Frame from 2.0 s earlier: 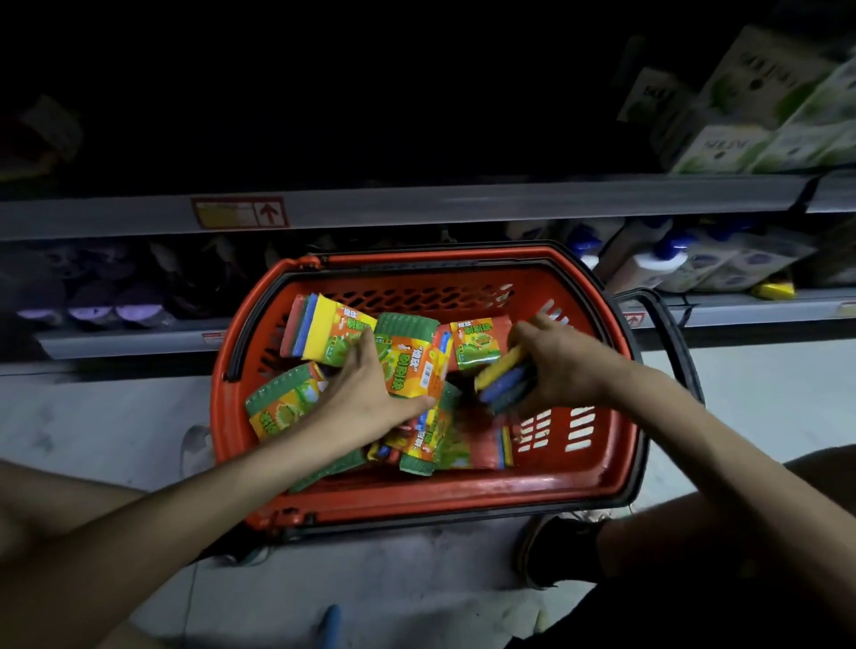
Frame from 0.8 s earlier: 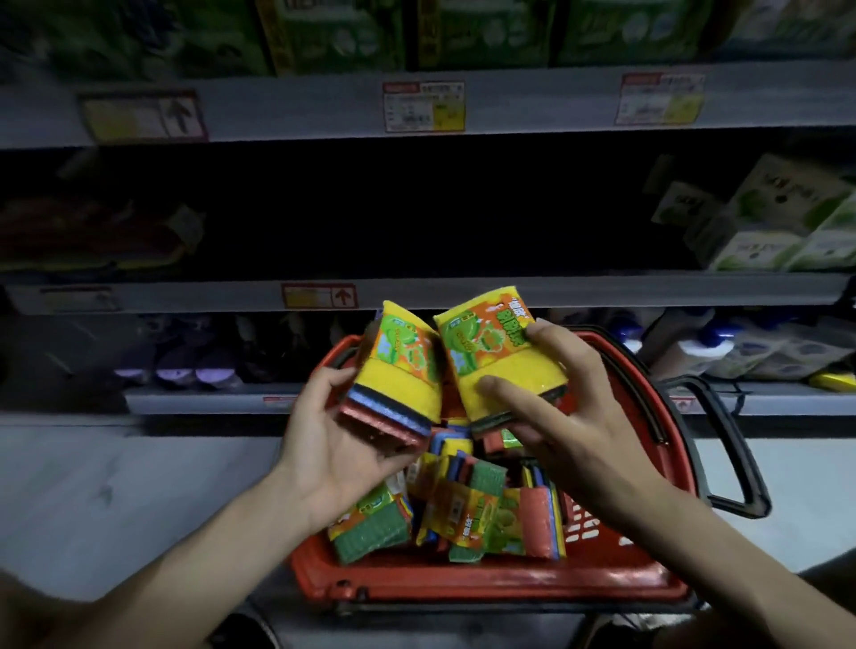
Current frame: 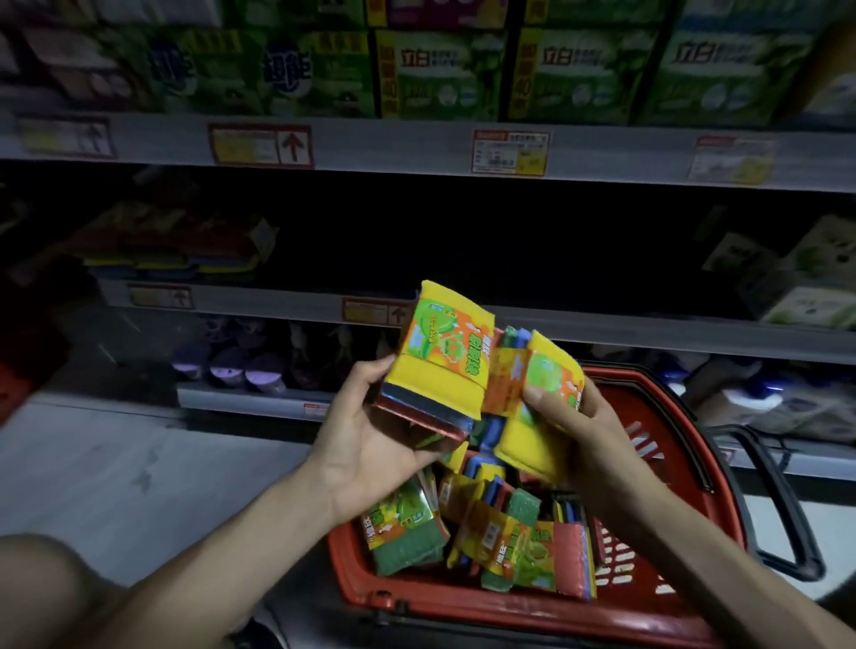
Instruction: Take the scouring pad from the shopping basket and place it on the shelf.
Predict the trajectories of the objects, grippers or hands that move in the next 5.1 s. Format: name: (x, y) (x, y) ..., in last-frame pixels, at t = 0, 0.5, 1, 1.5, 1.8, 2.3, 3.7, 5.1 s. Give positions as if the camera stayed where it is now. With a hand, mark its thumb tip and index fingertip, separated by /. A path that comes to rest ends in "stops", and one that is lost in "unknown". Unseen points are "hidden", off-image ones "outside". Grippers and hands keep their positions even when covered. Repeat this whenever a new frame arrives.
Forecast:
multicolor scouring pad pack: (439, 361) (364, 321) (324, 317) (283, 302) (282, 293) (280, 257) (268, 239) (271, 241)
multicolor scouring pad pack: (532, 401) (514, 435) (394, 424) (318, 429) (302, 407) (281, 377) (267, 340) (317, 312)
left hand: (403, 354)/(443, 360) (306, 343)/(352, 335) (273, 337)/(315, 327) (223, 319)/(237, 320) (232, 317)/(246, 311) (232, 303)/(233, 268) (226, 270)/(229, 259) (279, 328)/(286, 302)
right hand: (523, 402)/(531, 360) (504, 385)/(509, 368) (353, 385)/(371, 324) (284, 395)/(301, 307) (272, 371)/(297, 293) (253, 333)/(297, 270) (244, 291)/(270, 260) (317, 310)/(360, 282)

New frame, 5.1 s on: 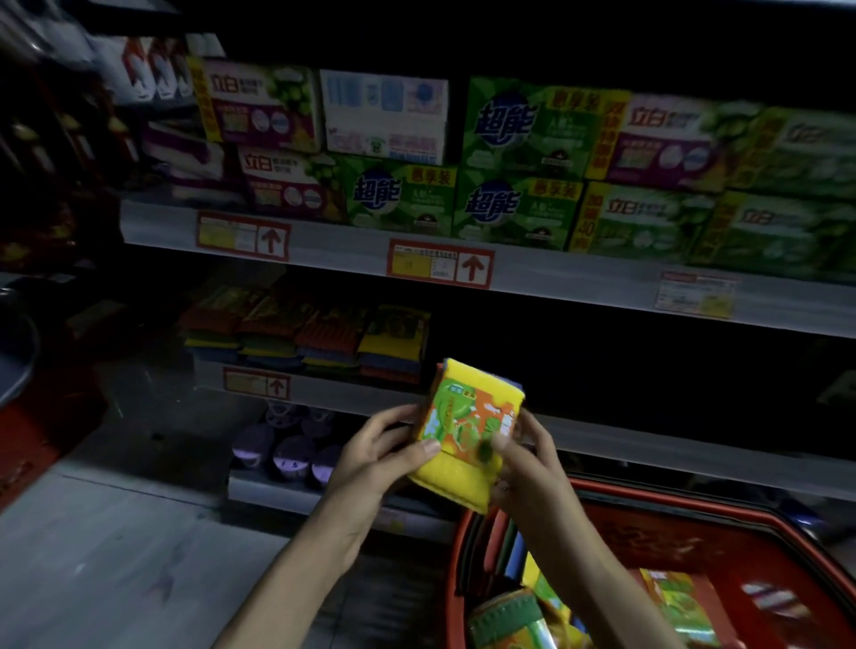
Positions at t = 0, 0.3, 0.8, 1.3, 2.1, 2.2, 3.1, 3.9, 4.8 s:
multicolor scouring pad pack: (467, 432) (474, 409) (482, 380) (473, 356) (463, 351) stops
left hand: (437, 451)/(423, 414) (461, 431)/(436, 408) (461, 442)/(446, 391) (449, 417)/(446, 374) (437, 394)/(427, 363) (436, 392)/(426, 362) (419, 399)/(423, 378) (435, 408)/(430, 376) (511, 503)/(516, 461)
right hand: (487, 437)/(506, 400) (483, 462)/(503, 425) (492, 431)/(504, 417) (499, 398)/(508, 386) (484, 379)/(492, 372) (480, 390)/(487, 380) (472, 416)/(481, 379) (476, 410)/(482, 373) (551, 484)/(553, 429)

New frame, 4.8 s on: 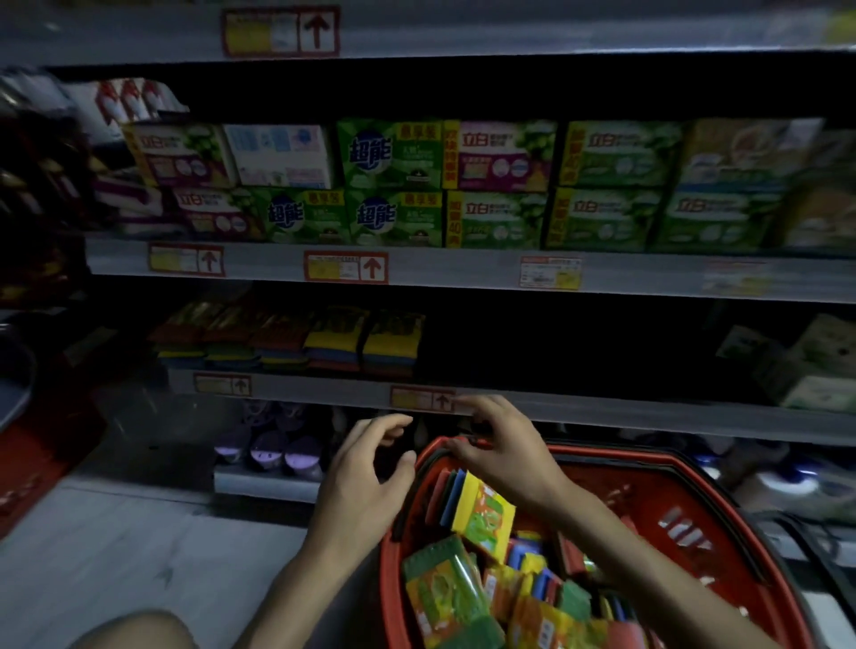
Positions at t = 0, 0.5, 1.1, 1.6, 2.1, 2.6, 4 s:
multicolor scouring pad pack: (472, 511) (472, 511) (475, 511) (494, 508) (557, 488) (559, 480) (520, 397)
left hand: (409, 450)/(411, 417) (524, 594)/(523, 529) (488, 546)/(524, 483) (498, 545)/(515, 474) (572, 536)/(570, 450) (585, 522)/(509, 446) (525, 435)/(480, 414)
right hand: (447, 435)/(454, 392) (614, 576)/(582, 507) (614, 616)/(548, 545) (613, 617)/(585, 558) (583, 525)/(598, 461) (586, 528)/(617, 436) (532, 454)/(540, 423)

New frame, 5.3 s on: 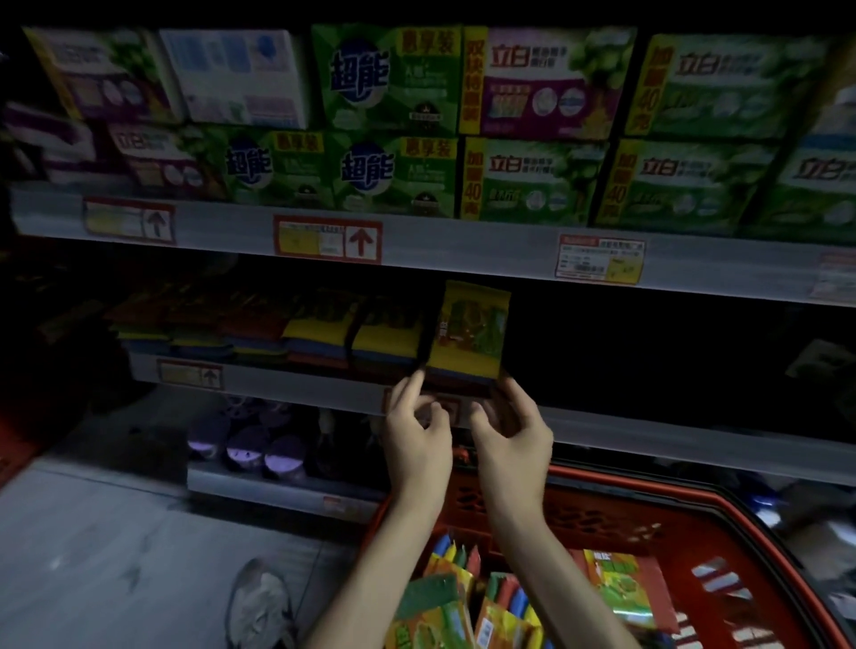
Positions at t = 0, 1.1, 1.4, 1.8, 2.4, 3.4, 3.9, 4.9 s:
multicolor scouring pad pack: (508, 618) (508, 618) (508, 618) (508, 618) (508, 618) outside (604, 630) (577, 542)
multicolor scouring pad pack: outside outside outside outside outside outside outside (713, 620)
left hand: (432, 402)/(419, 365) (425, 390)/(411, 362) (422, 391)/(408, 363) (417, 395)/(410, 366) (453, 438)/(449, 405) outside/(554, 612) outside/(594, 591) (517, 623)/(577, 511)
right hand: (476, 407)/(503, 374) (471, 397)/(490, 362) (472, 399)/(491, 363) (474, 398)/(492, 363) (495, 436)/(512, 386) outside outside (720, 580)/(686, 520)

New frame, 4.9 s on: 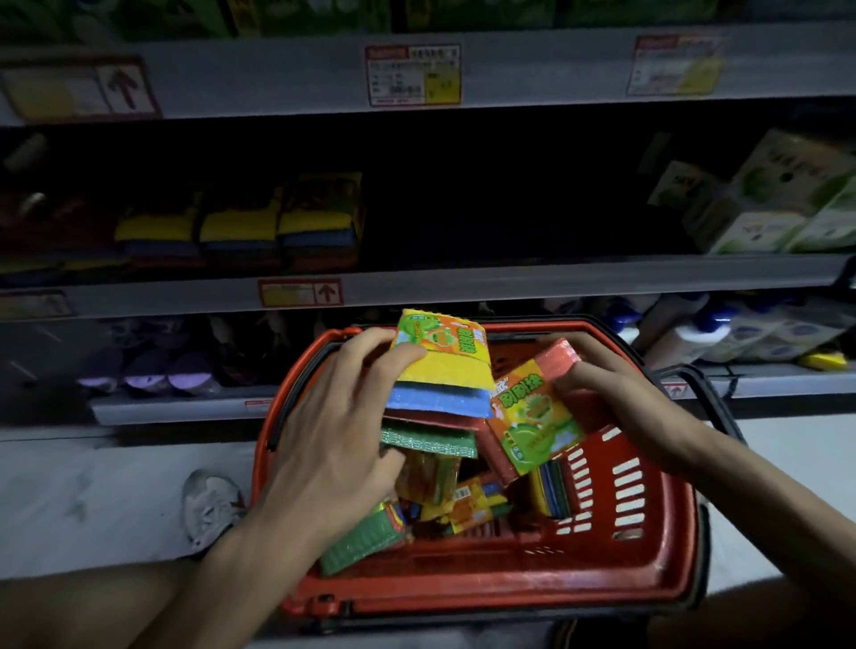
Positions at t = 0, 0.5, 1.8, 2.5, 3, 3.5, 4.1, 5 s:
multicolor scouring pad pack: (439, 379) (450, 380) (390, 272) (440, 237) (410, 206) (402, 207) (400, 205) (391, 207)
multicolor scouring pad pack: (535, 409) (514, 459) (458, 513) (462, 436) (426, 357) (421, 344) (419, 342) (420, 335)
left hand: (387, 453)/(418, 348) (452, 438)/(417, 338) (401, 295)/(352, 273) (428, 308)/(400, 252) (396, 279)/(374, 236) (387, 272)/(366, 240) (388, 262)/(365, 238) (372, 265)/(360, 250)
right hand: (552, 380)/(534, 342) (497, 397)/(508, 385) (445, 407)/(428, 302) (469, 370)/(482, 264) (428, 313)/(447, 242) (413, 295)/(440, 232) (413, 284)/(440, 230) (414, 280)/(429, 232)

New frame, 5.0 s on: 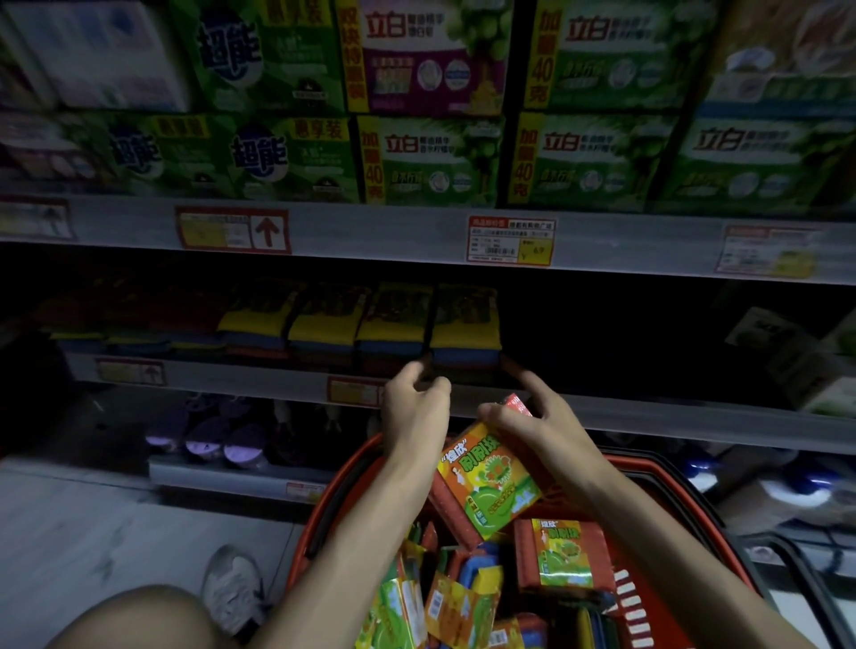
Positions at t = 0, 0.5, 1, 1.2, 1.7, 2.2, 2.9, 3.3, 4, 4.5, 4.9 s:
multicolor scouring pad pack: (487, 475) (486, 479) (499, 488) (534, 499) (567, 475) (541, 465) (576, 444) (592, 435) (578, 370) (578, 356) (561, 336)
left hand: (440, 381)/(428, 361) (430, 379)/(415, 356) (441, 402)/(449, 386) (466, 413)/(478, 406) (519, 486)/(496, 470) (520, 458)/(520, 458) (515, 444)/(500, 429) (555, 479)/(517, 432) (538, 429)/(526, 398) (542, 407)/(523, 349) (528, 400)/(504, 355)
right hand: (484, 411)/(498, 355) (482, 415)/(500, 355) (494, 425)/(515, 360) (541, 432)/(543, 363) (578, 508)/(610, 404) (534, 590)/(544, 503) (633, 450)/(630, 423) (657, 404)/(640, 414) (603, 439)/(623, 393) (583, 413)/(600, 384) (584, 399)/(593, 374)

